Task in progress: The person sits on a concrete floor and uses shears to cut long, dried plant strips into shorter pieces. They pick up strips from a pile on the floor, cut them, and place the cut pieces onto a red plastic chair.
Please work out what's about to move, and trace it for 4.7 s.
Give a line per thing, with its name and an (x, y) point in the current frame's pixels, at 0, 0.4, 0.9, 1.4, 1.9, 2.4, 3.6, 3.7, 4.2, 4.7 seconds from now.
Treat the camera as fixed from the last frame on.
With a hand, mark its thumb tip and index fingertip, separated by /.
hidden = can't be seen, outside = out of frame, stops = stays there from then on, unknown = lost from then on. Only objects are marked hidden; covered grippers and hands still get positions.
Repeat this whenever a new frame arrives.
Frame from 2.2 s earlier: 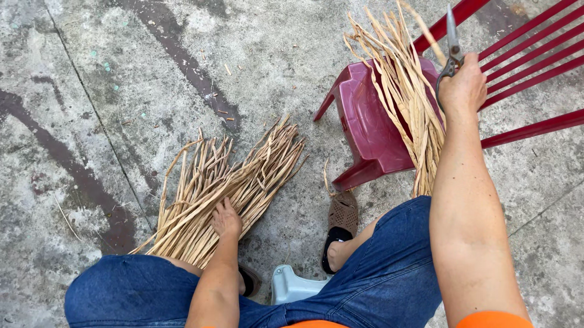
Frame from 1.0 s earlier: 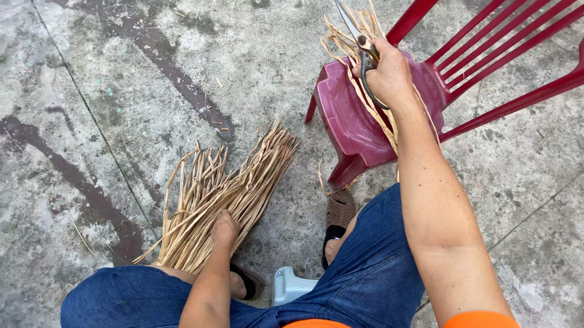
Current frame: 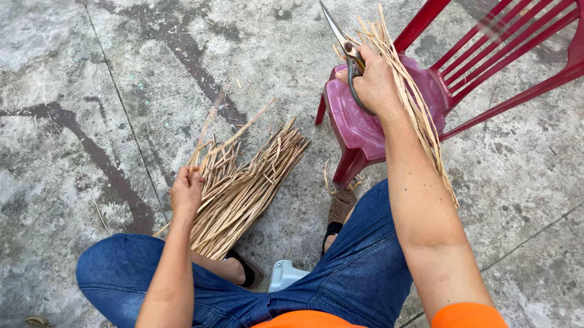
metal shears: (350, 53) (287, 101) (264, 130) (263, 127) (262, 126) (263, 122) (268, 125) (266, 127) (244, 146) (315, 79)
dried plant strips: (201, 160) (213, 144) (254, 138) (220, 154) (207, 158) (213, 160) (204, 159) (197, 158) (149, 130) (307, 87)
left hand: (198, 173)/(201, 171) (218, 174)/(226, 167) (245, 181)/(248, 162) (216, 166)/(222, 157) (204, 170)/(205, 161) (209, 173)/(211, 165) (199, 172)/(206, 166) (194, 169)/(203, 164) (103, 121)/(123, 104) (173, 111)/(162, 97)
right hand: (336, 77)/(347, 63) (267, 112)/(273, 93) (245, 140)/(247, 131) (245, 142)/(250, 127) (250, 156)/(263, 136) (252, 145)/(268, 138) (253, 140)/(265, 138) (251, 145)/(260, 138) (234, 173)/(234, 151) (302, 98)/(308, 79)

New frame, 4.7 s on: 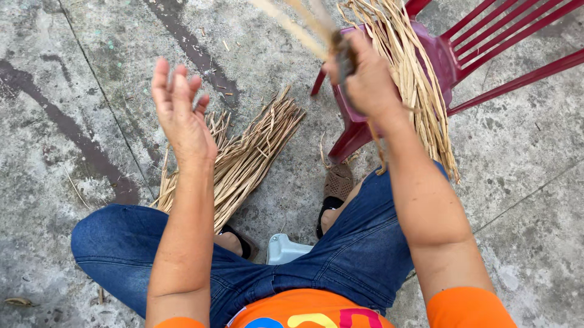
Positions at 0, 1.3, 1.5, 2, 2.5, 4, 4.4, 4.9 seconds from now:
metal shears: (340, 47) (412, 10) (381, 14) (360, 21) (358, 26) (262, 89) (289, 68) (286, 78)
dried plant strips: hidden hidden hidden hidden (222, 174) (253, 130) (213, 128) (226, 140)
left hand: (179, 80)/(162, 63) (231, 186)/(228, 180) (232, 186)/(229, 181) (231, 182)/(225, 178) (233, 179)/(227, 173) (254, 151)/(257, 136) (217, 143)/(225, 131) (227, 154)/(234, 141)
right hand: (325, 69)/(332, 47) (388, 34)/(400, 12) (363, 43)/(374, 18) (348, 48)/(356, 23) (350, 50)/(357, 27) (246, 112)/(249, 98) (274, 95)/(279, 74) (272, 108)/(280, 90)

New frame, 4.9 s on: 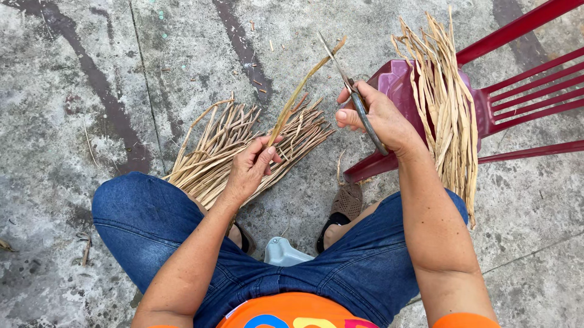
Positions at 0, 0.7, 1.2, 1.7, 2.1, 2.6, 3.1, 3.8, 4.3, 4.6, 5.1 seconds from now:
metal shears: (353, 93) (328, 123) (299, 130) (299, 130) (302, 128) (294, 126) (301, 134) (492, 104) (508, 76) (486, 65) (454, 59)
dried plant strips: (275, 135) (238, 125) (247, 126) (247, 128) (241, 126) (225, 121) (244, 114) (485, 102) hidden hidden hidden
left hand: (273, 148)/(280, 137) (240, 131)/(244, 131) (245, 133)/(256, 135) (247, 134)/(252, 135) (242, 132)/(247, 133) (225, 120)/(232, 116) (169, 92)/(165, 71) (250, 139)/(246, 131) (246, 175)/(240, 159) (243, 171)/(236, 148) (243, 156)/(239, 152)
right hand: (335, 116)/(342, 102) (311, 141)/(320, 131) (290, 159)/(300, 143) (287, 153)/(300, 145) (287, 142)/(297, 144) (280, 148)/(281, 129) (289, 151)/(294, 140) (466, 113)/(490, 115) (476, 91)/(495, 80) (457, 81)/(475, 68) (431, 77)/(447, 61)

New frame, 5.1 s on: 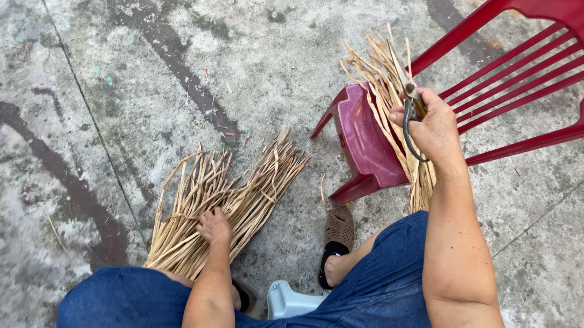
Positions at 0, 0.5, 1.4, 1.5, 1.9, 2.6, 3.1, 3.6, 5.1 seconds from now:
metal shears: (410, 94) (405, 99) (334, 161) (313, 171) (296, 174) (315, 162) (354, 139) (357, 144) (355, 153)
dried plant strips: hidden hidden (223, 176) (247, 173) (289, 173) (246, 197) (231, 195) (263, 197) (265, 197)
left hand: (223, 213)/(219, 209) (218, 226)/(218, 222) (227, 208)/(231, 199) (246, 213)/(251, 204) (277, 221)/(285, 208) (259, 213)/(266, 203) (240, 210)/(245, 202) (252, 222)/(253, 213) (248, 220)/(248, 211)
right hand: (392, 113)/(404, 96) (387, 121)/(396, 100) (313, 175)/(314, 154) (295, 187)/(295, 165) (282, 192)/(283, 178) (295, 180)/(300, 165) (332, 170)/(337, 140) (338, 181)/(344, 151) (336, 175)/(345, 165)

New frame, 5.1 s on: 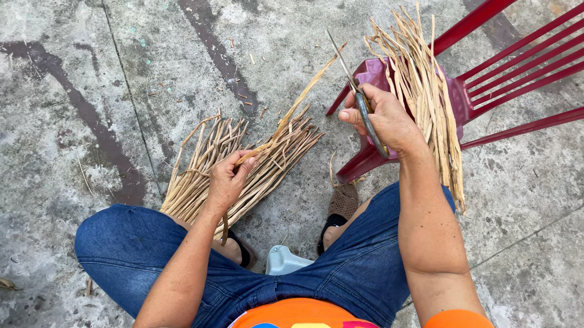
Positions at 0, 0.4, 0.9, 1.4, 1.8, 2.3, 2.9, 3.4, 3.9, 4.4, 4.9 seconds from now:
metal shears: (358, 95) (357, 92) (276, 146) (419, 72) (462, 102) (457, 70) (434, 61) (379, 75) (307, 112) (273, 149) (304, 127)
dried plant strips: (272, 141) (237, 128) (182, 114) (410, 62) (448, 113) hidden hidden hidden hidden hidden hidden
dried plant strips: hidden hidden hidden hidden hidden hidden (238, 155) (221, 118) (289, 137) (260, 146) (229, 128)
left hand: (254, 159)/(255, 153) (237, 149)/(242, 139) (189, 104)/(187, 88) (251, 118)/(250, 107) (249, 176)/(239, 165) (239, 183)/(234, 180) (231, 166)/(230, 166) (228, 155)/(228, 149) (291, 178)/(291, 171) (250, 143)/(255, 124) (230, 138)/(235, 126)
right hand: (338, 115)/(348, 108) (336, 106)/(340, 102) (273, 170)/(273, 147) (409, 89)/(415, 75) (445, 114)/(461, 109) (436, 89)/(451, 72) (414, 77)/(426, 57) (356, 90)/(364, 75) (285, 134)/(293, 118) (262, 171)/(260, 149) (287, 144)/(290, 118)

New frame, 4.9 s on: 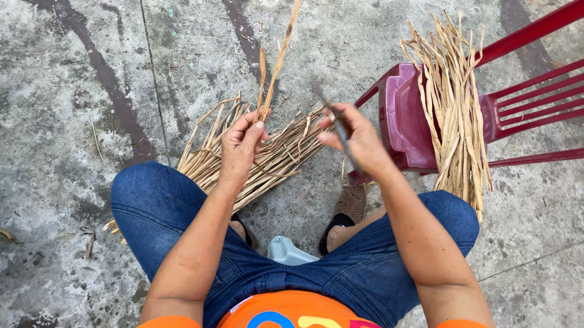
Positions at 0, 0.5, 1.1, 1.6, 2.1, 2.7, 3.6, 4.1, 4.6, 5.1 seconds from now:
metal shears: (338, 123) (376, 95) (360, 115) (337, 125) (323, 133) (438, 85) (508, 79) (468, 60) (431, 68) (392, 93)
dried plant strips: (262, 114) (286, 125) (280, 124) (293, 128) (240, 96) (426, 73) hidden hidden hidden hidden
dried plant strips: hidden hidden hidden hidden hidden hidden hidden (246, 148) (245, 112) (258, 138)
left hand: (262, 124)/(268, 113) (265, 145)/(273, 136) (266, 139)/(270, 132) (275, 145)/(277, 138) (245, 107)/(251, 96) (271, 74)/(266, 57) (250, 163)/(246, 152) (244, 151)/(241, 147) (239, 125)/(237, 130) (250, 143)/(242, 141)
right hand: (318, 138)/(325, 113) (358, 119)/(364, 102) (344, 140)/(353, 118) (325, 144)/(331, 131) (305, 156)/(312, 128) (414, 102)/(431, 85) (479, 93)/(505, 77) (442, 79)/(461, 56) (410, 90)/(425, 64) (377, 117)/(386, 88)

